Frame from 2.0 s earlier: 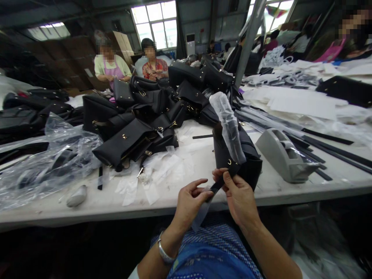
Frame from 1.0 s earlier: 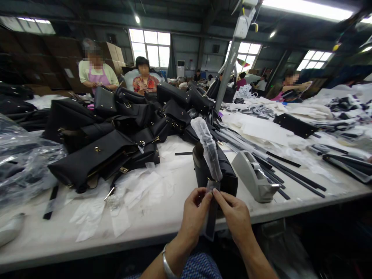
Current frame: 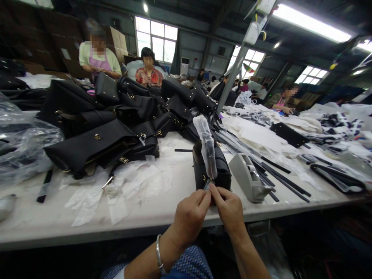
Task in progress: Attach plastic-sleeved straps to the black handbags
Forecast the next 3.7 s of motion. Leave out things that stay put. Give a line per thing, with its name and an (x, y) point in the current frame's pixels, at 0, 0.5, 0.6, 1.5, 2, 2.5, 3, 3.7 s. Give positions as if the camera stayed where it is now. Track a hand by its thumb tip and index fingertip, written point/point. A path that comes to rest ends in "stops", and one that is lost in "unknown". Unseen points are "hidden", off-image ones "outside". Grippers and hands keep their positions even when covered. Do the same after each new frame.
black handbag with plastic-wrapped strap: (211, 168) (212, 170) (213, 168) (217, 174) (216, 175) stops
left hand: (208, 203)/(215, 197) (206, 195)/(208, 204) (213, 196)/(212, 206) (212, 200)/(211, 202) (210, 201)/(210, 196) (209, 204)/(212, 196) (209, 199)/(210, 212) (213, 204)/(214, 216)

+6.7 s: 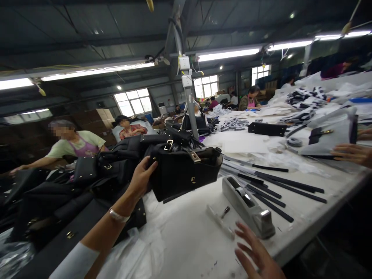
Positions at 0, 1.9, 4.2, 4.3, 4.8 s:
black handbag with gold clasp: (185, 172) (189, 249) stops
black strap in plastic sleeve: hidden (221, 156) outside outside outside
left hand: (158, 161)/(159, 157) (161, 242)/(165, 229) outside outside outside
right hand: (238, 246)/(238, 223) (220, 155)/(222, 162) outside outside outside

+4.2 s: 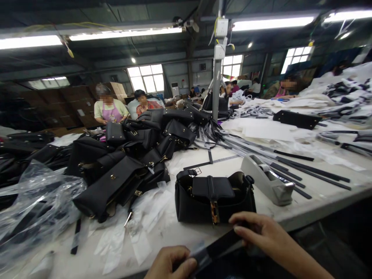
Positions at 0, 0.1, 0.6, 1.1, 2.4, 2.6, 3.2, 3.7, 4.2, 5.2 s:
black strap in plastic sleeve: (215, 248) (215, 248) (225, 248) (222, 251) (215, 254) (215, 254) (211, 255) outside outside outside
left hand: (200, 258)/(195, 276) (203, 259)/(200, 275) (209, 261)/outside (197, 269)/outside outside/(185, 265) (169, 278)/(184, 264) outside/(177, 263) outside outside outside
right hand: (234, 229)/(229, 224) (235, 222)/(230, 216) (249, 219)/(243, 220) (262, 218)/(257, 217) (253, 244)/(247, 234) (253, 244)/(248, 234) (243, 250)/(237, 238) outside/(206, 271) (197, 276)/(196, 266) (210, 270)/(210, 264)

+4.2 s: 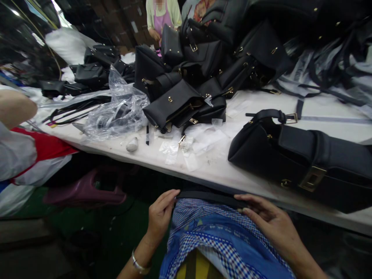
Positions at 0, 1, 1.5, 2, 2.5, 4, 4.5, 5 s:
black handbag with gold clasp: (302, 163) (302, 163) (302, 163) (302, 163) (302, 163) (298, 164) (290, 164) (287, 165)
black strap in plastic sleeve: (208, 197) (232, 223) (263, 218) (264, 223) (310, 226) (315, 193) (305, 184) (301, 186)
left hand: (174, 199)/(180, 194) (215, 222)/(209, 241) (200, 217)/(197, 225) (235, 219)/(231, 235) (311, 218)/(290, 227) outside outside outside
right hand: (243, 207)/(239, 199) (260, 212)/(256, 206) (370, 224)/(371, 223) unknown

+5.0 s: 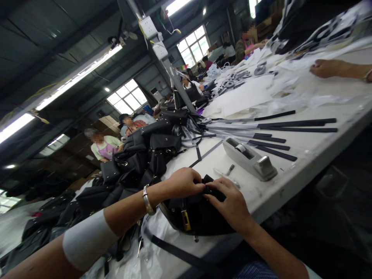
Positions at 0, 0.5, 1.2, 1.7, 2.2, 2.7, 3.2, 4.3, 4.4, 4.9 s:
black handbag with gold clasp: (198, 211) (196, 214) (203, 213) (210, 202) (215, 202) (214, 201) (217, 204) (210, 215) (211, 217) (202, 218)
black strap in plastic sleeve: (171, 250) (173, 252) (164, 239) (163, 197) (165, 195) (165, 195) (166, 195) (178, 244) (179, 248) (170, 256)
left hand: (204, 187)/(200, 190) (207, 190)/(204, 193) (211, 195)/(211, 189) (208, 192)/(212, 187) (207, 198)/(214, 193) unknown
right hand: (208, 193)/(207, 187) (208, 193)/(205, 188) (213, 193)/(211, 189) (216, 193)/(213, 187) (214, 200)/(214, 195) (215, 205)/(215, 196) (223, 202)/(223, 198) (236, 199)/(231, 190) (226, 201)/(223, 197) (216, 200)/(220, 205)

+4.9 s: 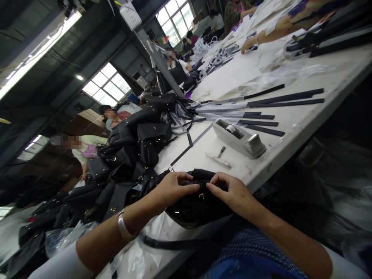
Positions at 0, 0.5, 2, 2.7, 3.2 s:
black strap in plastic sleeve: (163, 244) (165, 245) (170, 248) (149, 229) (168, 248)
white-handled screwdriver: (218, 160) (213, 157) (226, 193) (231, 192) (237, 164)
left hand: (202, 186)/(198, 184) (200, 187)/(197, 183) (201, 192)/(199, 185) (206, 202)/(204, 192) (200, 192)/(198, 185)
right hand: (207, 184)/(211, 188) (213, 160)/(215, 157) (216, 198)/(212, 194) (215, 199)/(216, 199) (218, 171)/(217, 171)

